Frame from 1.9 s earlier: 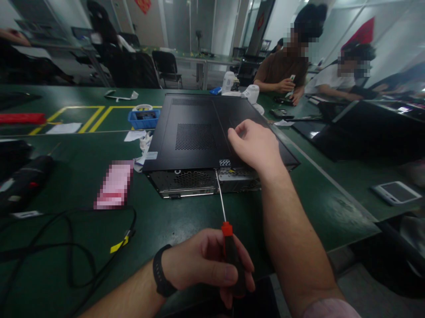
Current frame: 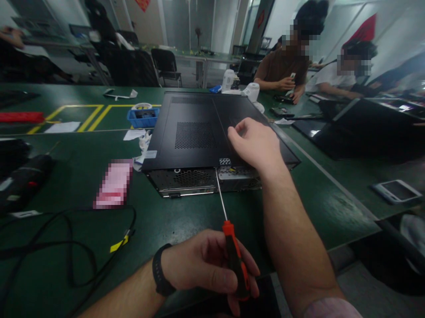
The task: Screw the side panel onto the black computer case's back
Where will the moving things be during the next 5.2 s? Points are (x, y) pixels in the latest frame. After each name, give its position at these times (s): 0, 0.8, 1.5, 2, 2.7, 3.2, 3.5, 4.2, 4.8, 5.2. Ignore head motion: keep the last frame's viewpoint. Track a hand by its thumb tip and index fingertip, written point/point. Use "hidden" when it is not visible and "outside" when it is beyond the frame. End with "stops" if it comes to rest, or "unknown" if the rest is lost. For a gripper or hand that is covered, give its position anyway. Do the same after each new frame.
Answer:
left hand: (235, 288)/(254, 274) (236, 289)/(245, 276) (235, 283)/(242, 275) (236, 288)/(249, 277) (236, 286)/(248, 276) (235, 280)/(252, 272) (235, 284)/(245, 276) (237, 284)/(244, 274) (238, 283)/(245, 270) (237, 276)/(251, 264)

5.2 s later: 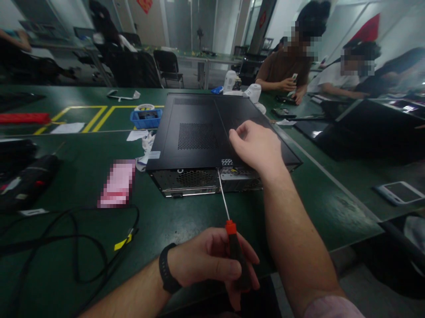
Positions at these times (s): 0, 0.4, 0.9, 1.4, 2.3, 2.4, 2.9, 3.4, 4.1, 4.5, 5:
left hand: (239, 274)/(253, 263) (236, 276)/(241, 265) (240, 278)/(244, 269) (241, 279)/(250, 266) (241, 281)/(247, 270) (241, 280)/(250, 270) (241, 281)/(253, 269) (241, 279)/(245, 271) (242, 277)/(246, 272) (241, 280)/(252, 273) (240, 277)/(250, 269)

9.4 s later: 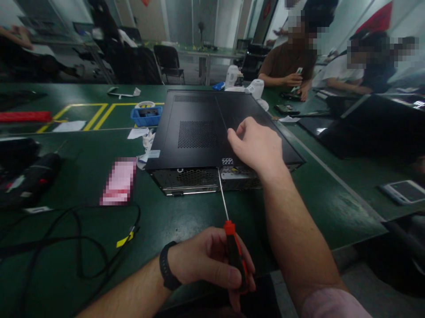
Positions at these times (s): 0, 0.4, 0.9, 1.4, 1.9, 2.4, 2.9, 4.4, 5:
left hand: (238, 286)/(252, 271) (237, 286)/(252, 272) (237, 291)/(254, 272) (236, 286)/(252, 272) (236, 286)/(248, 274) (234, 289)/(243, 274) (236, 286)/(244, 276) (236, 284)/(251, 271) (237, 289)/(251, 274)

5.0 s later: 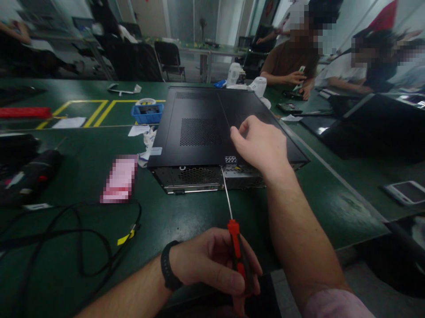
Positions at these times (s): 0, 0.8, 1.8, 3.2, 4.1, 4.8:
left hand: (241, 290)/(255, 274) (245, 293)/(254, 276) (241, 290)/(245, 267) (242, 292)/(257, 272) (243, 291)/(247, 276) (236, 296)/(245, 270)

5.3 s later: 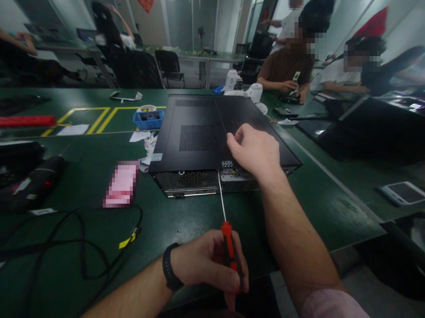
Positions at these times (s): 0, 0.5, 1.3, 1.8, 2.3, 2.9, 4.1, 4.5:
red and black screwdriver: (227, 232) (230, 231) (230, 230) (232, 230) (234, 232) (235, 233) (243, 229) (242, 230)
left hand: (234, 287)/(241, 272) (235, 286)/(249, 271) (238, 281)/(247, 263) (238, 280)/(246, 258) (239, 273)/(254, 253) (238, 260)/(248, 257) (204, 170)/(192, 143) (206, 170)/(192, 145)
right hand: (229, 136)/(237, 141) (234, 134)/(239, 141) (238, 135)/(241, 143) (263, 174)/(260, 178) (236, 290)/(248, 247) (236, 268)/(239, 243) (249, 262)/(248, 239) (249, 263)/(248, 241)

